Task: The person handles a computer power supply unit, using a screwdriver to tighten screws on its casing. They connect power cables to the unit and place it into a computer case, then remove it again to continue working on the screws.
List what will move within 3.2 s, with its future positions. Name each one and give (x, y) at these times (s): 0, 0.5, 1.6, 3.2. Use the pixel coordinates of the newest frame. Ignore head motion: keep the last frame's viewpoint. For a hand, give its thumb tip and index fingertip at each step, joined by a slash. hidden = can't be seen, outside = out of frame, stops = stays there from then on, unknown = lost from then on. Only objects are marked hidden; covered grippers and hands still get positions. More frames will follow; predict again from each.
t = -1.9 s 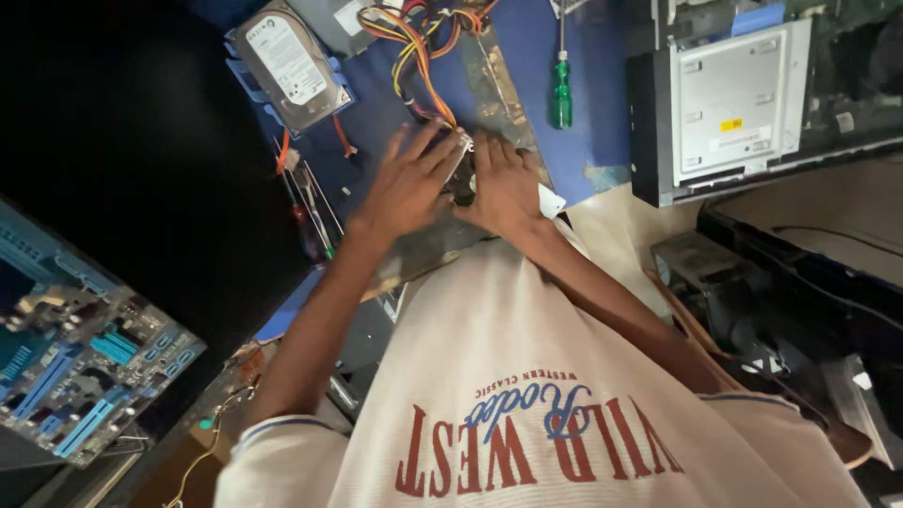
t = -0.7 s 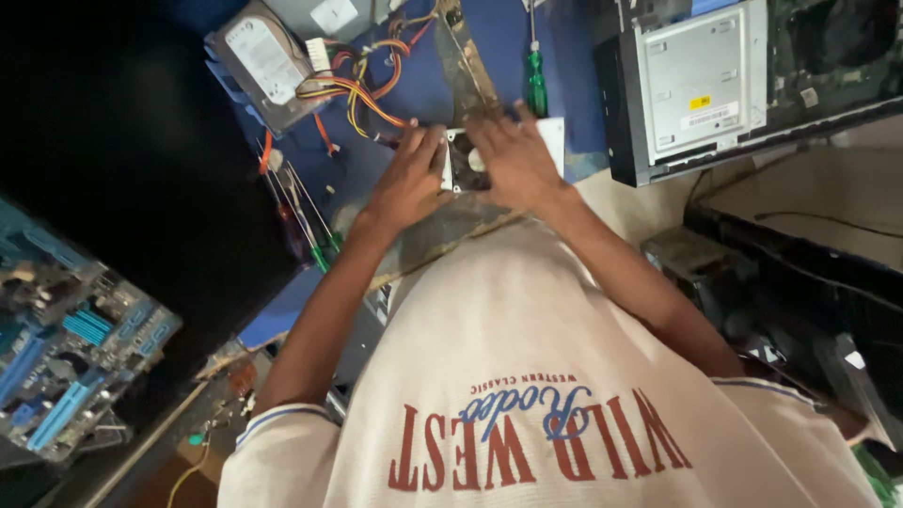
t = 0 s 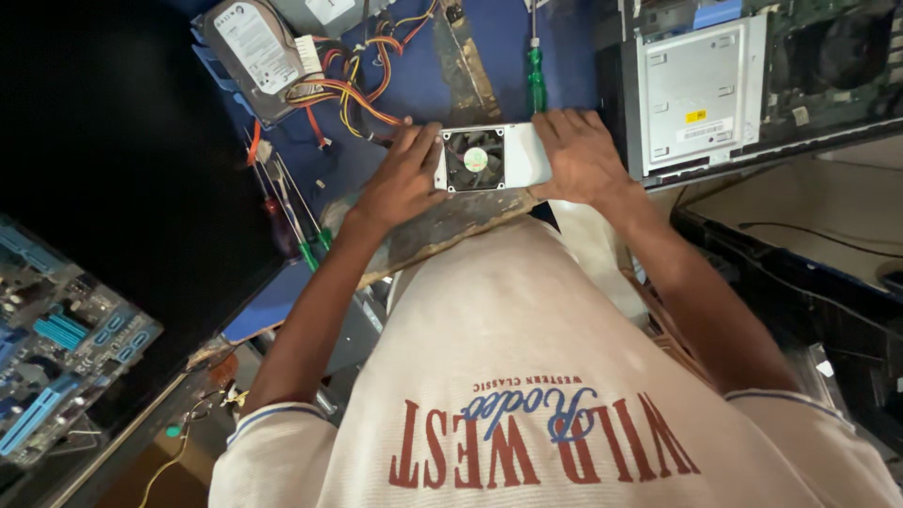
silver power supply unit with fan and cables: (497, 155) (499, 161) (466, 201) (458, 180)
long green-handled screwdriver: (535, 55) (535, 55) (535, 55) (553, 68)
left hand: (444, 201)/(437, 140) (446, 199)/(440, 138) (432, 131)/(465, 105) (416, 210)/(404, 192)
right hand: (536, 189)/(541, 116) (535, 190)/(540, 116) (486, 229)/(530, 172) (542, 81)/(545, 67)

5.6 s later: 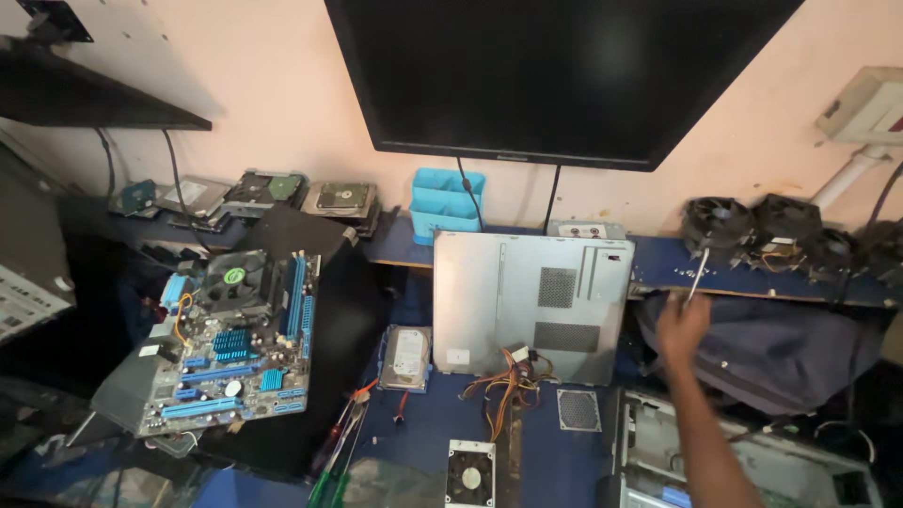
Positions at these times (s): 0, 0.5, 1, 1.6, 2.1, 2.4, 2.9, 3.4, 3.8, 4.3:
silver power supply unit with fan and cables: (470, 477) (470, 477) (470, 477) (470, 477) (470, 477) (470, 477) (470, 477) (470, 477) (470, 477) outside
long green-handled screwdriver: (691, 292) (548, 502) outside outside outside outside outside outside outside (550, 486)
right hand: (672, 288)/(677, 292) (531, 503)/(529, 497) outside outside outside outside outside outside outside (575, 488)/(592, 478)

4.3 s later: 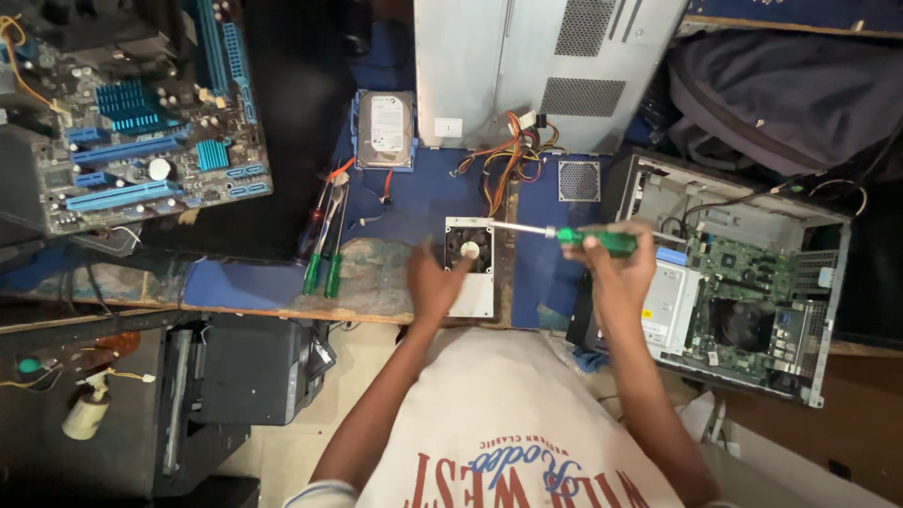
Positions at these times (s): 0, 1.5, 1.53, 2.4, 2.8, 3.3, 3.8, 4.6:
silver power supply unit with fan and cables: (470, 267) (450, 251) (451, 251) (452, 244) (457, 251) (457, 263) (454, 264) (450, 266)
long green-handled screwdriver: (567, 236) (575, 225) (575, 225) (571, 223) (572, 221) (551, 221) (542, 216) (494, 213)
left hand: (474, 255)/(435, 236) (499, 252)/(458, 213) stops
right hand: (591, 236)/(610, 227) (596, 226)/(614, 215) (595, 226)/(614, 215) (590, 223)/(607, 212) (592, 220)/(608, 209) (564, 220)/(577, 207) (552, 216)/(566, 202) (509, 218)/(491, 205)

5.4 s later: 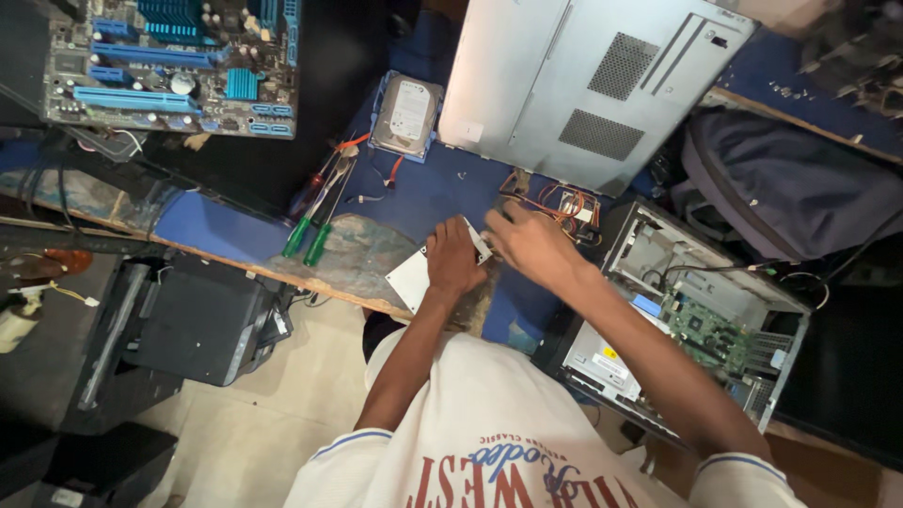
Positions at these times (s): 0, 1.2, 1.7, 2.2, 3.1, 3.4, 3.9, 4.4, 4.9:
long green-handled screwdriver: (501, 222) hidden hidden hidden hidden hidden hidden (523, 231) (526, 233)
right hand: (488, 237)/(496, 221) (508, 245)/(510, 238) (509, 242)/(517, 240) (500, 242)/(507, 238) (531, 245)/(532, 233) (515, 241)/(532, 238) (535, 245)/(534, 236) (521, 238)/(547, 231) (528, 246)/(537, 240)

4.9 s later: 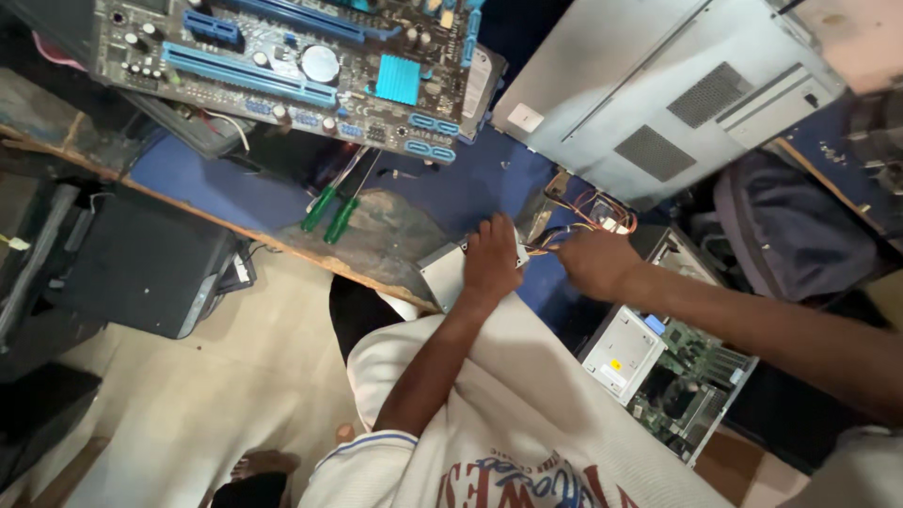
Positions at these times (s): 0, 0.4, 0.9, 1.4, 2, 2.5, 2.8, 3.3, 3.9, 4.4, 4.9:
long green-handled screwdriver: (570, 250) (575, 254) (575, 250) (571, 258) (567, 267) (579, 259) (586, 255) (584, 259) (581, 263) (582, 264) (573, 260)
right hand: (572, 264)/(581, 260) (578, 265)/(595, 256) (567, 253)/(579, 255) (584, 264)/(585, 243) (559, 284)/(571, 277) (596, 265)/(581, 245) (579, 256)/(583, 262) (600, 264)/(589, 248) (581, 279)/(590, 280) (592, 279)/(594, 261) (587, 281)/(591, 256)

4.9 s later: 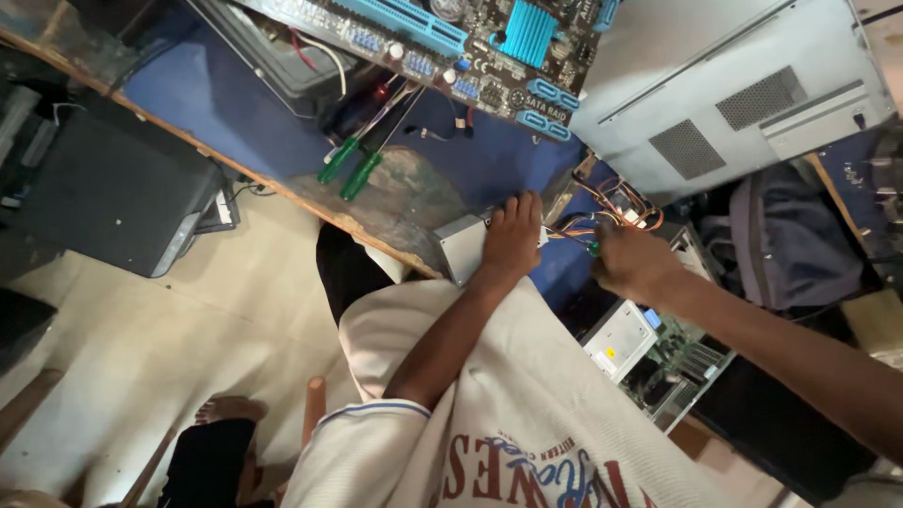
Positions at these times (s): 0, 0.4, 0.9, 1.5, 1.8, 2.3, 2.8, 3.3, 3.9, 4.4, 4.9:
long green-handled screwdriver: (593, 247) (600, 257) (601, 246) (603, 248) (599, 243) (602, 255) (600, 253) (590, 258) (611, 296) (561, 332) (599, 330)
left hand: (532, 244)/(534, 192) (531, 242)/(532, 192) (530, 247)/(532, 192) (532, 247)/(532, 195) (531, 243)/(532, 193) (534, 239)/(534, 193) (530, 247)/(533, 193) (531, 249)/(531, 196) (535, 244)/(527, 189) (435, 269)/(423, 225) (453, 281)/(440, 230)
right hand: (604, 270)/(611, 246) (600, 279)/(608, 278) (602, 257)/(611, 246) (602, 243)/(599, 256) (593, 253)/(605, 246) (619, 276)/(609, 247) (599, 261)/(613, 249) (593, 272)/(595, 264) (599, 290)/(602, 296) (540, 328)/(546, 334) (578, 326)/(585, 330)

